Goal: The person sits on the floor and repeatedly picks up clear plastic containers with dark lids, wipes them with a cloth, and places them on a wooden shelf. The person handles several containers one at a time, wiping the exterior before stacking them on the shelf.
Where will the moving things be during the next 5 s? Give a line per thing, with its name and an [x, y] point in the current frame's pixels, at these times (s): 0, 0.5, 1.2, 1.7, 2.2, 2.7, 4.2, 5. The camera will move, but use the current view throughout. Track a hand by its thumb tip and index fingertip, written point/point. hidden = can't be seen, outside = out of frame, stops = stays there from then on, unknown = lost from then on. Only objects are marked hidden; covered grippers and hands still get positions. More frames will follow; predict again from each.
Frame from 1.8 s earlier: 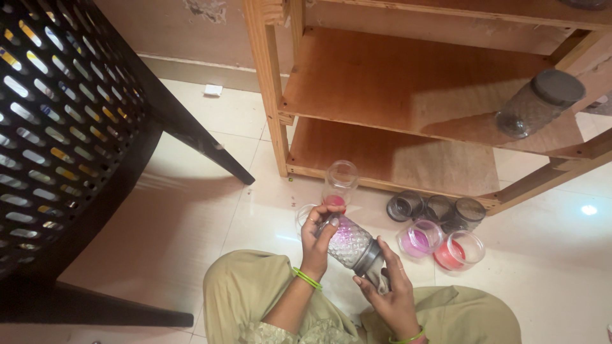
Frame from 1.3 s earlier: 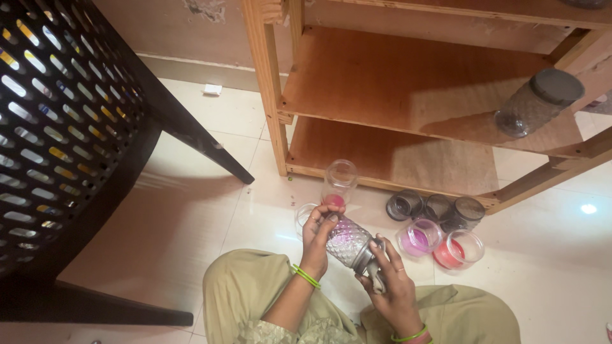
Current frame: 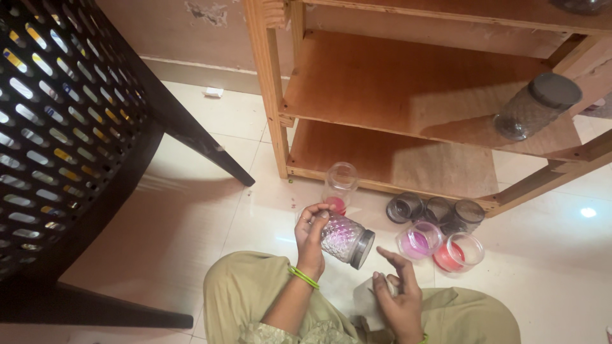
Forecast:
textured smoky plastic jar with dark lid: [344, 240] [351, 246] [352, 246] [355, 252] [355, 254] [365, 255] [477, 99] [483, 96]
textured smoky plastic jar: [404, 208] [404, 208] [404, 208] [404, 208] [404, 208] [404, 208] hidden [428, 204]
grey wiping cloth: [369, 299] [364, 308] [369, 302] [376, 293] [382, 283] [366, 299] [402, 287] [390, 269]
left hand: [326, 216]/[328, 207] [339, 224]/[338, 211] [338, 224]/[339, 213] [339, 224]/[342, 220] [340, 226]/[342, 223] [354, 238]/[352, 224] [486, 126]/[454, 95] [417, 209]/[426, 201]
right hand: [373, 275]/[387, 257] [362, 278]/[382, 242] [360, 280]/[385, 240] [369, 286]/[373, 251] [359, 284]/[385, 246] [376, 276]/[394, 245] [415, 267]/[395, 262] [411, 271]/[398, 263]

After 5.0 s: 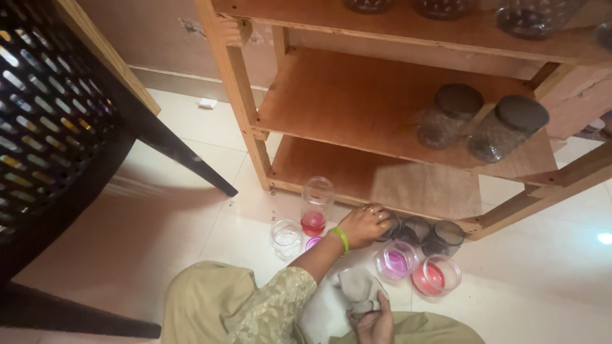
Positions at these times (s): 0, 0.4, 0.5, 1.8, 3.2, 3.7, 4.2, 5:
textured smoky plastic jar: [387, 226] [379, 227] [374, 231] [320, 280] [342, 280] [344, 278] [350, 271] [342, 265]
grey wiping cloth: [360, 290] [361, 296] [366, 298] [330, 280] [355, 281] [364, 285] [346, 308] [408, 289]
left hand: [382, 230]/[392, 222] [373, 238]/[376, 238] [368, 242]/[371, 242] [299, 245]/[315, 262] [335, 269]/[335, 253] [326, 274]/[338, 253] [339, 295]/[335, 242] [333, 288]/[334, 245]
right hand: [380, 293]/[369, 284] [386, 297]/[374, 287] [390, 298]/[379, 287] [307, 302]/[338, 261] [322, 296]/[361, 269] [336, 299]/[353, 270] [358, 295]/[355, 280] [403, 296]/[409, 284]

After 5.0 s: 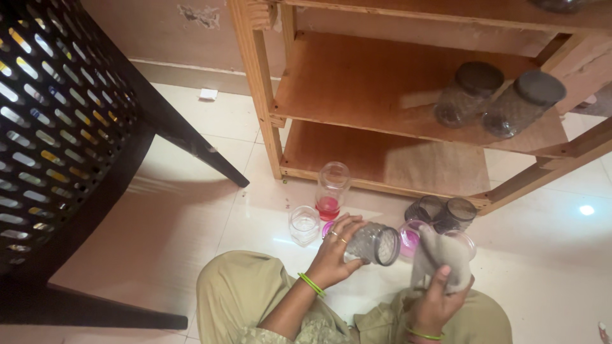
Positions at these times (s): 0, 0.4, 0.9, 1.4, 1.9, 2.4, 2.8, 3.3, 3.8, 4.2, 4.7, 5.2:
textured smoky plastic jar: [371, 244] [360, 246] [353, 266] [352, 249] [348, 250] [353, 270] [341, 271] [345, 272] [343, 264] [359, 264] [351, 261] [331, 233]
grey wiping cloth: [440, 260] [379, 279] [358, 277] [399, 269] [360, 269] [357, 276] [343, 279] [348, 279] [345, 275] [362, 271] [354, 271] [355, 273]
left hand: [366, 266]/[365, 224] [356, 255]/[350, 218] [353, 251]/[360, 239] [337, 225]/[348, 230] [337, 229]/[344, 229] [346, 233]/[363, 230] [338, 231]/[350, 232] [335, 228]/[357, 228] [333, 226]/[343, 231] [346, 249]/[362, 230] [353, 244]/[354, 232] [318, 220]/[318, 206]
right hand: [437, 267]/[440, 256] [376, 278]/[371, 268] [333, 295]/[338, 275] [406, 275]/[409, 265] [346, 285]/[351, 266] [354, 298]/[345, 272] [323, 304]/[328, 273] [341, 302]/[337, 269] [329, 289]/[329, 262] [366, 288]/[353, 267] [336, 287]/[340, 268] [363, 287]/[361, 273]

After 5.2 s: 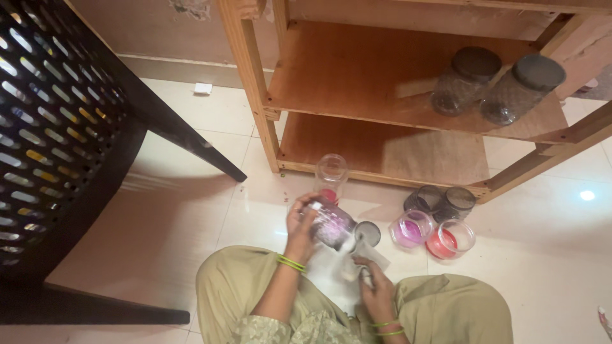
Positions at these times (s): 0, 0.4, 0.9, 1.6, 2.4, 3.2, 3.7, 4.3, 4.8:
textured smoky plastic jar: [331, 225] [309, 213] [322, 229] [338, 272] [346, 273] [342, 272] [347, 273] [338, 275] [342, 280]
dark grey round lid: [367, 234] [367, 234] [368, 241] [382, 245] hidden [368, 244] [367, 238] hidden hidden
grey wiping cloth: [356, 264] [369, 273] [362, 276] [411, 276] [370, 231] [392, 245] [394, 248] [365, 237] [368, 232]
left hand: [317, 212]/[317, 198] [283, 200]/[301, 195] [307, 207]/[324, 205] [347, 236]/[357, 236] [349, 241]/[355, 232] [358, 247]/[358, 235] [356, 240]/[357, 231] [346, 225]/[357, 228] [348, 229]/[360, 236]
right hand: [364, 278]/[362, 264] [380, 258]/[381, 262] [368, 255]/[372, 250] [417, 258]/[402, 255] [367, 255]/[368, 228] [383, 240]/[382, 231] [377, 246]/[384, 230] [370, 269]/[362, 244] [358, 258]/[355, 234]

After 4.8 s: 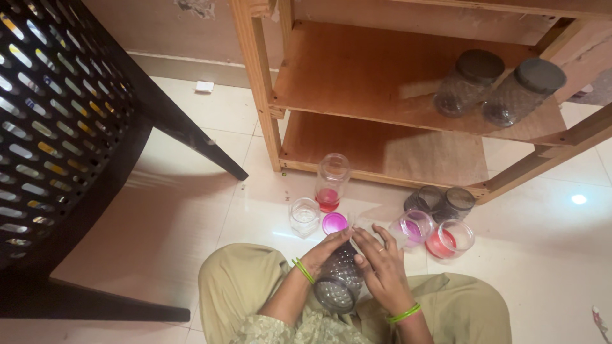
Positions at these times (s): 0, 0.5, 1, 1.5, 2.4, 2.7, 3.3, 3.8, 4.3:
textured smoky plastic jar: [340, 278] [344, 272] [343, 258] [347, 274] [348, 259] [342, 240] stops
dark grey round lid: hidden [351, 231] [346, 226] [379, 242] [389, 245] [371, 259] [366, 251] stops
grey wiping cloth: [367, 230] [360, 233] [387, 282] [386, 281] [382, 287] [373, 307] [369, 295] stops
left hand: [347, 228]/[358, 235] [358, 244]/[356, 218] [325, 208]/[355, 224] [354, 232]/[366, 232] [343, 224]/[353, 225] [325, 211]/[334, 215] [336, 215]/[337, 211] stops
right hand: [357, 256]/[354, 232] [366, 257]/[365, 241] [396, 256]/[396, 257] [394, 251]/[394, 241] [372, 261]/[399, 229] [358, 278]/[384, 240] [356, 272]/[382, 238] [357, 274]/[380, 234] [359, 275]/[373, 237]

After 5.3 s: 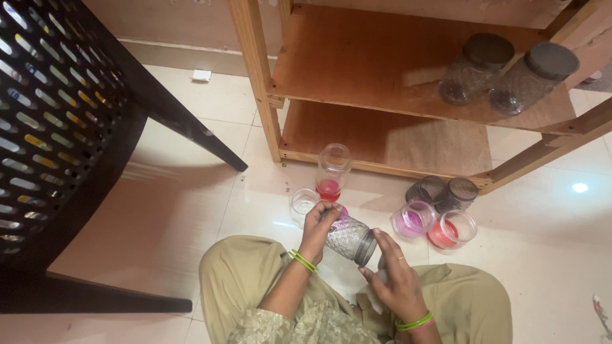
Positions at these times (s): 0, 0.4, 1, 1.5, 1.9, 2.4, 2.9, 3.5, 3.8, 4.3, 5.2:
textured smoky plastic jar: [347, 237] [350, 237] [355, 241] [362, 242] [366, 249] [369, 251] [402, 103] [425, 63] [431, 62] stops
dark grey round lid: [366, 248] [368, 247] [374, 250] [382, 251] [382, 257] [388, 247] [416, 82] [436, 40] [443, 39] stops
grey wiping cloth: [376, 293] [375, 289] [372, 288] [364, 284] [362, 295] [397, 297] [387, 282] [386, 274] [381, 277] [383, 259] [410, 196]
left hand: [338, 209]/[340, 208] [340, 212]/[340, 208] [344, 215]/[343, 214] [350, 224]/[346, 216] [367, 237]/[362, 222] [366, 272]/[367, 228] [418, 127]/[377, 84] [433, 88]/[394, 63] [431, 89]/[391, 51] [344, 174]/[337, 150] [344, 256]/[342, 232]
right hand: [363, 270]/[378, 231] [359, 268]/[384, 226] [363, 264]/[386, 229] [391, 251]/[380, 235] [397, 247]/[374, 248] [432, 253]/[394, 245] [410, 248]/[382, 247] [406, 244]/[377, 245] [410, 246]/[380, 244] [404, 253]/[388, 246] [416, 180]/[419, 179]

